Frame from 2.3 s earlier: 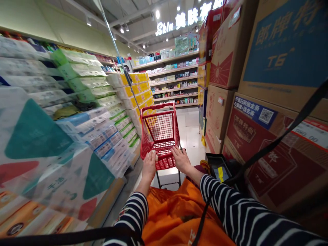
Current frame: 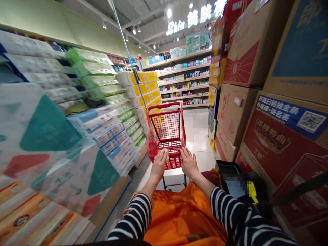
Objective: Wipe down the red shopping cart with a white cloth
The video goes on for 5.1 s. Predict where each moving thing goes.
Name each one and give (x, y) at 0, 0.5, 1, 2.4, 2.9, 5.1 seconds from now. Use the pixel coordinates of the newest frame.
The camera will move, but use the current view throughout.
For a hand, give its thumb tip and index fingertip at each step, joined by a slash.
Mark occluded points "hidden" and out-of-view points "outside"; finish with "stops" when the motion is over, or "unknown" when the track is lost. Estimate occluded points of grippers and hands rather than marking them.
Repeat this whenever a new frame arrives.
left hand: (164, 160)/(166, 152) (168, 161)/(172, 153) (165, 163)/(160, 151) (159, 151)/(163, 149) (159, 159)/(158, 153) (160, 153)/(158, 148)
right hand: (184, 162)/(180, 150) (184, 161)/(180, 149) (160, 160)/(160, 150) (164, 153)/(161, 145) (167, 152)/(161, 147) (164, 148)/(163, 148)

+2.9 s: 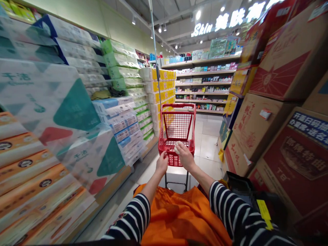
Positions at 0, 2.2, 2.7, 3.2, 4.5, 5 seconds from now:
white cloth: (178, 148) (174, 151) (176, 155) (175, 148) (167, 158) (174, 155)
left hand: (169, 157)/(168, 151) (173, 151)/(172, 146) unknown
right hand: (178, 151)/(173, 146) (178, 147)/(177, 147) (181, 146)/(179, 143) (180, 154)/(176, 142) (165, 167)/(160, 165) (172, 165)/(167, 162)

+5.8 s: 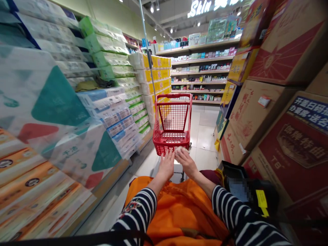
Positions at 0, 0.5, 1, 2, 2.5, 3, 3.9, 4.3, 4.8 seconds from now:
white cloth: (179, 152) (176, 151) (174, 151) (163, 158) (162, 148) (156, 149) (154, 161) (154, 163) hidden
left hand: (171, 165)/(174, 152) (167, 163)/(169, 152) (164, 163)/(164, 150) (167, 162)/(168, 158) (159, 155)/(161, 154) (160, 156)/(161, 156) (159, 163)/(156, 157) (164, 165)/(163, 155) (169, 166)/(169, 153)
right hand: (181, 160)/(175, 155) (180, 156)/(174, 151) (173, 159)/(169, 155) (168, 159)/(167, 151) (166, 153)/(161, 148) (161, 156)/(154, 151) (167, 162)/(163, 158) (172, 160)/(168, 156) (180, 161)/(175, 156)

